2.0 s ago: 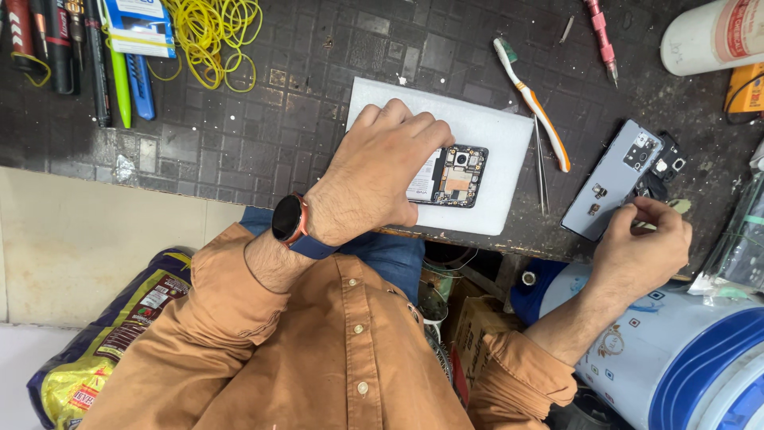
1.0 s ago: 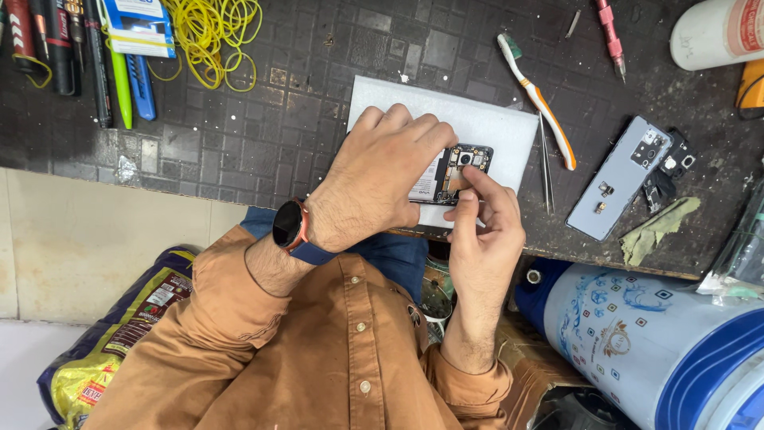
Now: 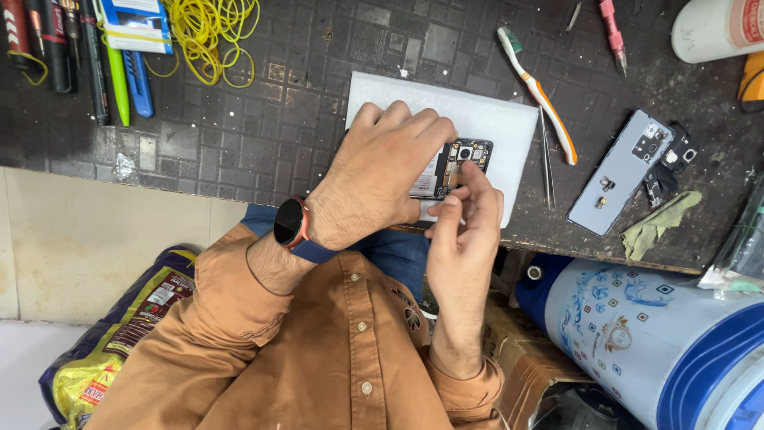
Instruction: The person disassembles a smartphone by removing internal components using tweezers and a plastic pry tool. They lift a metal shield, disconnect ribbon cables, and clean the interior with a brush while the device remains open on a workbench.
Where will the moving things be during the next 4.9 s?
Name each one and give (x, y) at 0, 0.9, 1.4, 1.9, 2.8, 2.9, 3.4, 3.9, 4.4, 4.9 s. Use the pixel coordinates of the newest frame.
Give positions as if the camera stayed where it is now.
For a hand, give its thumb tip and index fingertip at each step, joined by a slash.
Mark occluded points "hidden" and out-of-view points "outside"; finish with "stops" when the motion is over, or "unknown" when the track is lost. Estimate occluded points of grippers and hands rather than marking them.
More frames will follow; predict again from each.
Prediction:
opened smartphone with exposed battery and circuit board: (432, 166) (431, 165) (480, 169) (479, 232) (466, 232) (466, 230) (459, 215) (469, 220) (467, 220) (458, 212)
left hand: (434, 204)/(446, 140) (430, 203)/(438, 134) (500, 213)/(466, 114) (458, 217)/(470, 156) (457, 212)/(458, 167) (459, 205)/(460, 162) (456, 177)/(451, 136) (460, 206)/(465, 131) (464, 192)/(472, 145) (464, 189)/(459, 143)
right hand: (452, 198)/(464, 166) (453, 210)/(477, 173) (467, 237)/(477, 203) (472, 275)/(486, 246) (460, 271)/(485, 236) (459, 268)/(484, 234) (455, 251)/(465, 225) (460, 256)/(464, 237) (462, 256)/(468, 233) (450, 252)/(457, 228)

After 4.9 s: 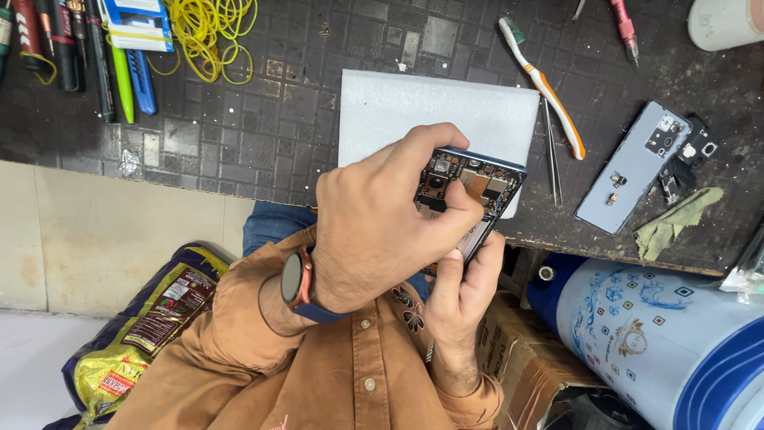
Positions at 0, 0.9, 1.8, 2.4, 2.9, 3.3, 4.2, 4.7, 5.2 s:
opened smartphone with exposed battery and circuit board: (461, 210) (434, 209) (430, 172) stops
left hand: (463, 187)/(456, 140) (380, 200)/(483, 169) (410, 111)/(470, 132) (409, 112)/(469, 142) (407, 110)/(465, 139) (408, 111)/(467, 139) (407, 112)/(466, 155) (409, 107)/(463, 153) (406, 111)/(466, 138)
right hand: (455, 251)/(462, 227) (455, 244)/(469, 202) (441, 147)/(443, 139) (444, 147)/(446, 133) (442, 148)/(445, 138) (440, 146)/(445, 137) (438, 152)/(445, 138) (442, 152)/(450, 139) (434, 153)/(443, 135)

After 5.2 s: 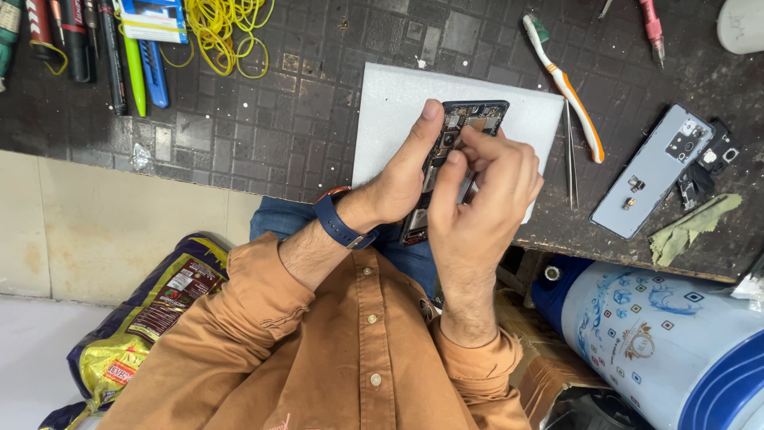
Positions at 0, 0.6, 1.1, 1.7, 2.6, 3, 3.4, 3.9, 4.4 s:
left hand: (427, 107)/(487, 137) (433, 108)/(480, 137) (434, 107)/(487, 154) (431, 106)/(492, 137) (428, 98)/(499, 133) (424, 90)/(509, 133) (426, 91)/(512, 143) (427, 94)/(515, 146) (431, 102)/(501, 135)
right hand: (456, 153)/(467, 135) (464, 141)/(470, 143) (467, 144)/(471, 141) (468, 163)/(473, 144) (465, 163)/(475, 139) (530, 168)/(543, 159) (548, 181)/(554, 173) (553, 194)/(583, 177) (466, 185)/(469, 161)

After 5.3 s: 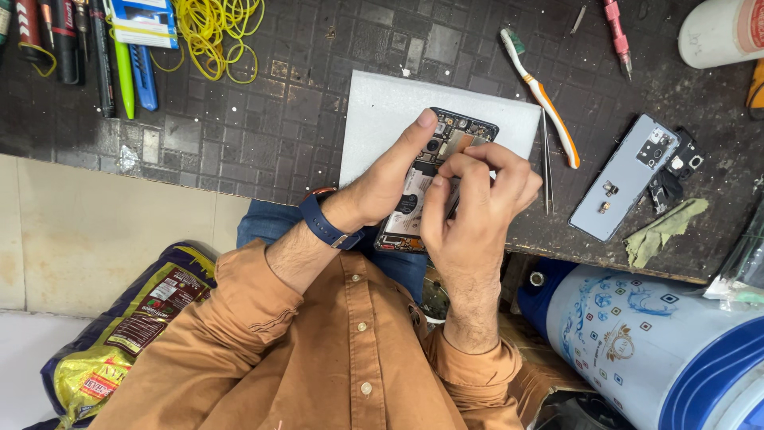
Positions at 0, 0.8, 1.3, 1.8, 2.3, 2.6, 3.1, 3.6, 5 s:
metal tweezers: (547, 164) (547, 164) (542, 171) (601, 216) (630, 224) (601, 224) (588, 202) (577, 161) (542, 172)
left hand: (428, 114)/(472, 157) (445, 179)/(493, 164) (451, 174)/(490, 164) (456, 172)/(495, 166) (453, 174)/(491, 168) (450, 176)/(491, 166) (449, 175)/(489, 163) (452, 176)/(488, 174) (456, 166)/(483, 171)
right hand: (442, 177)/(448, 165) (529, 196)/(550, 179) (537, 197)/(547, 177) (577, 209)/(579, 198) (576, 207)/(594, 201) (544, 193)/(572, 201) (535, 173)/(563, 175) (520, 150)/(550, 150) (494, 152)/(530, 153)

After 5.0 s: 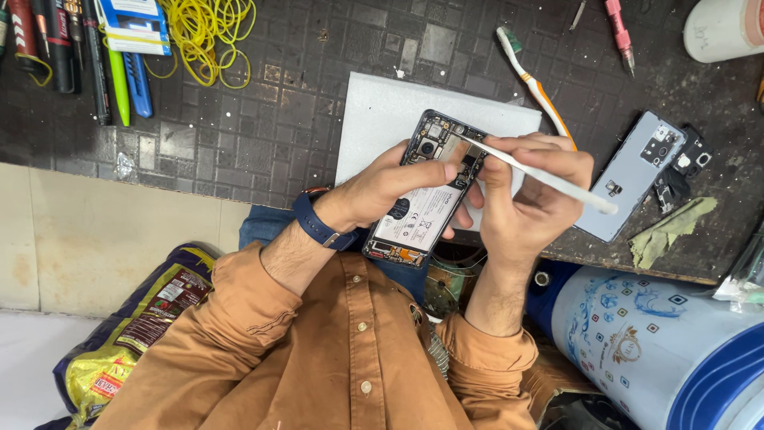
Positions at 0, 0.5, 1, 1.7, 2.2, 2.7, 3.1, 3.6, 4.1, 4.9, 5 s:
opened smartphone with exposed battery and circuit board: (426, 189) (424, 189) (432, 188) (432, 203) (434, 201) (431, 150) (400, 96) (402, 104) stops
metal tweezers: (535, 173) (530, 164) (567, 180) (563, 139) (581, 110) (584, 182) (559, 201) (536, 214) (531, 210) (516, 217) (515, 217)
white foam pad: (434, 153) (435, 157) (437, 156) (440, 163) (440, 171) (438, 157) stops
left hand: (451, 167)/(479, 172) (395, 101)/(476, 180) (414, 103)/(486, 175) (439, 125)/(488, 171) (404, 100)/(454, 153) (435, 297)/(475, 178) (338, 85)/(444, 59) (334, 79)/(452, 74) stops
right hand: (489, 153)/(526, 154) (494, 151)/(526, 149) (542, 162)/(560, 167) (518, 150)/(539, 131) (554, 108)/(558, 99) (575, 177)/(573, 167) (531, 188)/(550, 175) (501, 203)/(518, 190) (495, 200)/(509, 189) (479, 203)/(497, 194) (477, 204)/(495, 195)

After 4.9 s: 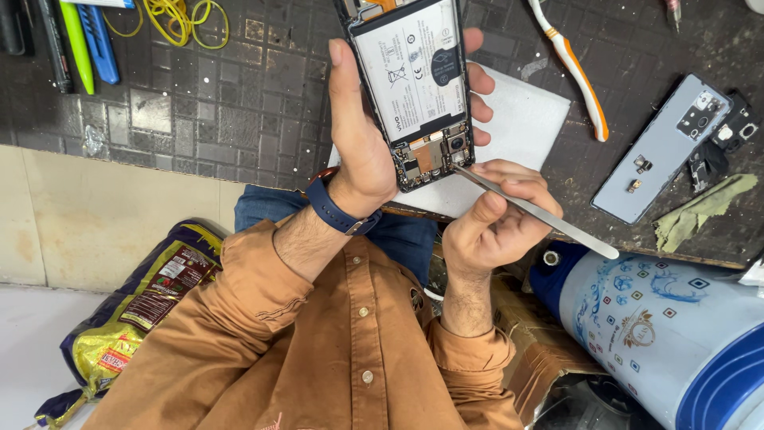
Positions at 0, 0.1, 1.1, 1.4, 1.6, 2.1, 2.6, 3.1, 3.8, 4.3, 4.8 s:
metal tweezers: (535, 211) (533, 212) (523, 216) (525, 201) (529, 196) (539, 192) (553, 200) (544, 190) (548, 206) (550, 202) (562, 214)
left hand: (325, 48)/(468, 46) (326, 49)/(468, 46) (318, 44)/(455, 38) (324, 49)/(460, 44) (332, 50)/(464, 46) (312, 42)/(448, 36) (312, 44)/(448, 39) (314, 44)/(453, 39) (312, 45)/(451, 40) (314, 48)/(454, 40) (309, 51)/(448, 42)
right hand: (492, 196)/(514, 184) (490, 196)/(511, 184) (481, 189)/(504, 184) (474, 175)/(494, 170) (478, 171)/(494, 171) (502, 188)/(515, 175) (529, 201)/(532, 192) (546, 195)/(535, 177) (525, 195)/(543, 195) (511, 196)/(532, 187) (532, 215)/(545, 207)

